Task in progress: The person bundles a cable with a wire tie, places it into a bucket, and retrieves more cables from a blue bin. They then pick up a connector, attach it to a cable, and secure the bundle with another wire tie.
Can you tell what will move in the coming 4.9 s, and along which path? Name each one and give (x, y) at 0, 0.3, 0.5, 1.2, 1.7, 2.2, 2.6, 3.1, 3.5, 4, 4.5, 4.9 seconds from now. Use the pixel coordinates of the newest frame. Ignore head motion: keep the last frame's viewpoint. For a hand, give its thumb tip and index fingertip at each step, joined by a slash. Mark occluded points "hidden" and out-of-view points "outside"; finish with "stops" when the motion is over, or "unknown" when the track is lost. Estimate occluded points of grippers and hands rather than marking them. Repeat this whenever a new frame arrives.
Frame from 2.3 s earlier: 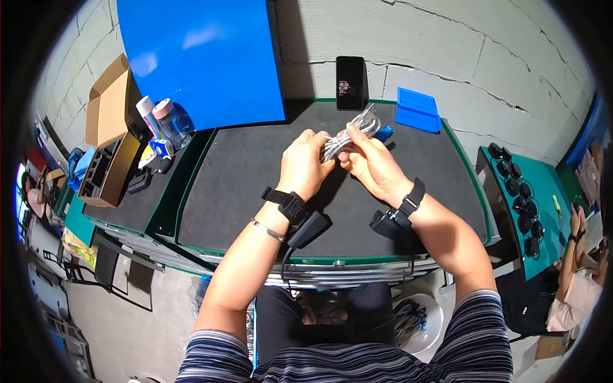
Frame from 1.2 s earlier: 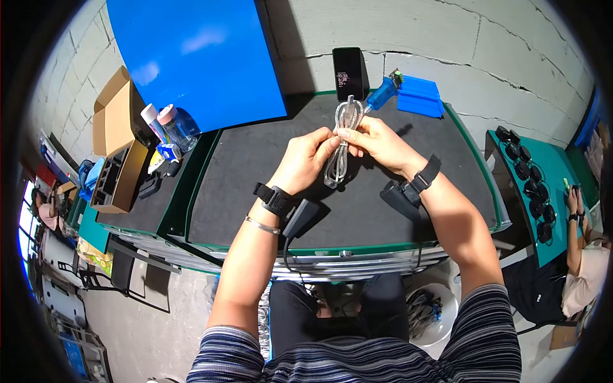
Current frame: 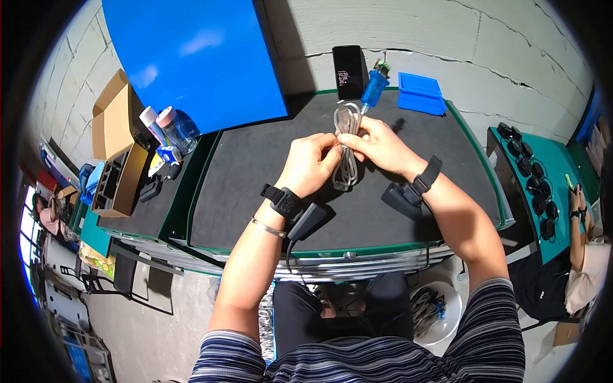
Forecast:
coiled silver cable with blue plug: (346, 143) (345, 143) (348, 138) (350, 134) (372, 137) (474, 313) (432, 335) (418, 321) (420, 318) (408, 305) (409, 311) hidden
left hand: (340, 149)/(336, 149) (333, 143)/(333, 156) (337, 136)/(338, 151) (340, 133)/(354, 152) (336, 149)/(343, 153) (327, 143)/(335, 144) (315, 148)/(327, 146) (311, 169)/(321, 162) (344, 195)/(347, 192) (304, 178)/(301, 170) (308, 169)/(307, 170) (345, 191)/(350, 191)
right hand: (341, 137)/(343, 140) (339, 135)/(334, 130) (343, 126)/(335, 127) (349, 124)/(347, 129) (358, 127)/(362, 138) (468, 330)/(467, 317) (434, 344)/(434, 343) (411, 331)/(414, 326) (417, 325)/(418, 319) (403, 309)/(403, 303) (410, 322)/(411, 316) (411, 314)/(408, 306)

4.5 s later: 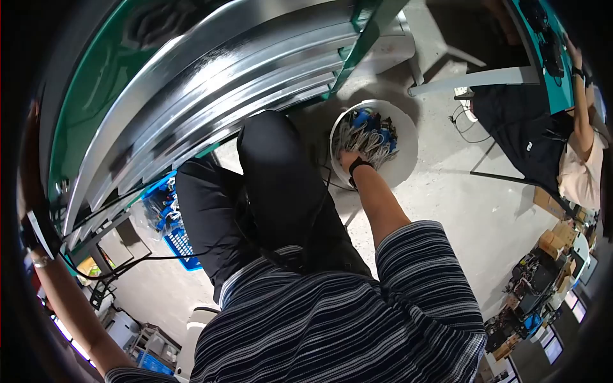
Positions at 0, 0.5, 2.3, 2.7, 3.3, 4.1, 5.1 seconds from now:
coiled silver cable with blue plug: hidden hidden hidden hidden hidden (207, 239) (132, 316)
right hand: (347, 163)/(347, 153) (342, 153)/(336, 142) unknown

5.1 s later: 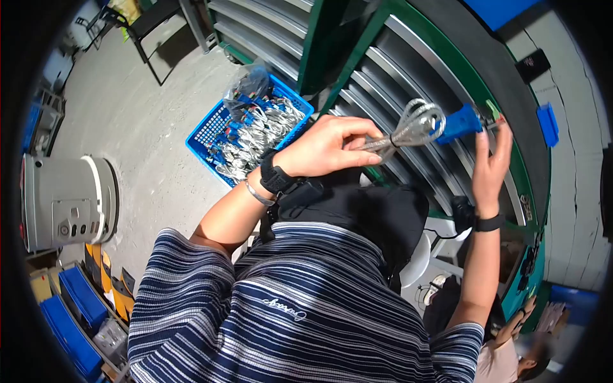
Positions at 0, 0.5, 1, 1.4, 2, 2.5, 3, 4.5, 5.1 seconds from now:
coiled silver cable with blue plug: (398, 139) (484, 156) (534, 111) (531, 115) (442, 194) (460, 252) (442, 245) (447, 233) (446, 242)
small green and black terminal connector: (492, 115) (546, 126) (508, 127) (478, 130) (438, 134) (472, 195) (440, 188) (480, 184) (485, 198)
left hand: (379, 161)/(378, 142) (440, 171)/(442, 164) (387, 154)/(392, 154) (389, 155)/(393, 155) (399, 157)/(401, 160) (471, 189)/(469, 185) (443, 192)/(447, 182) (443, 227)/(456, 208) (447, 226)/(458, 213)
right hand: (478, 130)/(490, 113) (479, 142)/(473, 143) (535, 96)/(527, 94) (531, 102)/(526, 101) (445, 201)/(433, 194) (464, 250)/(440, 244) (439, 250)/(425, 240) (439, 235)/(446, 221) (434, 244)/(441, 230)

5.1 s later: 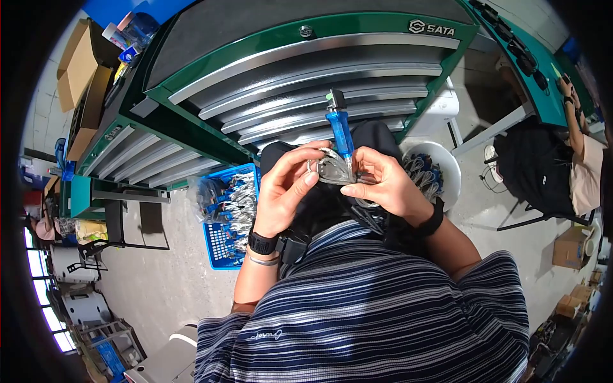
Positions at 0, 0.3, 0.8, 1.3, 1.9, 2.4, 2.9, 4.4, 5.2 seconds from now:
coiled silver cable with blue plug: (350, 179) (351, 178) (349, 177) (348, 185) (354, 179) (380, 138) (399, 158) (395, 139) (399, 144)
small green and black terminal connector: (335, 100) (337, 100) (331, 104) (317, 108) (282, 146) (301, 163) (324, 172) (331, 179) (337, 175)
left hand: (318, 176)/(319, 152) (319, 173)/(323, 153) (333, 190)/(339, 180) (311, 178)/(300, 134) (275, 150)/(288, 129) (311, 173)/(302, 151) (327, 177)/(327, 163) (339, 198)/(331, 159) (350, 195)/(336, 160)
right hand: (345, 192)/(344, 170) (344, 190)/(344, 170) (343, 187)/(346, 165) (344, 199)/(338, 177) (359, 155)/(329, 179) (452, 148)/(381, 141) (352, 172)/(342, 159) (398, 139)/(371, 140) (375, 150)/(359, 145)

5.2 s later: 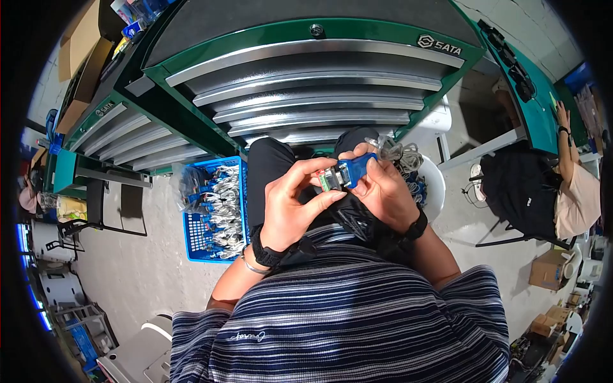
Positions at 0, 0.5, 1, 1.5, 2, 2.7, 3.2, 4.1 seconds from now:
coiled silver cable with blue plug: (396, 154) (406, 159) (404, 155) (399, 156) (396, 157) (398, 151) (385, 123) (323, 155)
left hand: (342, 199)/(331, 163) (338, 195)/(329, 164) (337, 196)/(331, 165) (338, 199)/(332, 167) (335, 192)/(328, 163) (327, 183)/(317, 159) (318, 169)/(331, 179) (303, 185)/(288, 145)
right hand: (371, 157)/(356, 151) (361, 166)/(351, 156) (371, 159)/(361, 148) (370, 158)/(360, 149) (365, 160)/(352, 153) (355, 164)/(347, 159) (359, 158)/(347, 146) (357, 173)/(355, 160)

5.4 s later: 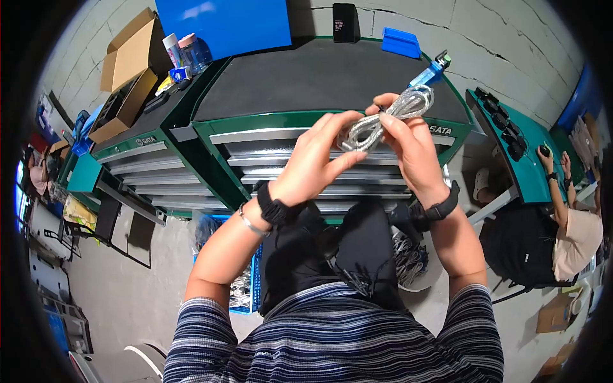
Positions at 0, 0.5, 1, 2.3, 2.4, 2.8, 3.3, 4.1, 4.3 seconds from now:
coiled silver cable with blue plug: (383, 118) (374, 129) (368, 74) (349, 74) stops
small green and black terminal connector: (442, 59) (435, 102) (392, 24) (402, 54) (396, 53) (396, 53) (402, 55) (395, 42) (396, 44)
left hand: (360, 158)/(358, 115) (344, 153)/(346, 120) (325, 95)/(315, 101) (335, 86)/(332, 71) (333, 86)/(332, 75) (326, 76)/(332, 74) (326, 76)/(329, 70) (335, 98)/(326, 86) (334, 97)/(327, 82)
right hand: (387, 113)/(377, 100) (388, 114)/(375, 118) (369, 57)/(363, 70) (351, 62)/(352, 70) (352, 61)/(354, 71) (355, 59)/(350, 70) (358, 66)/(349, 68) (355, 64)/(361, 59) (355, 63)/(360, 61)

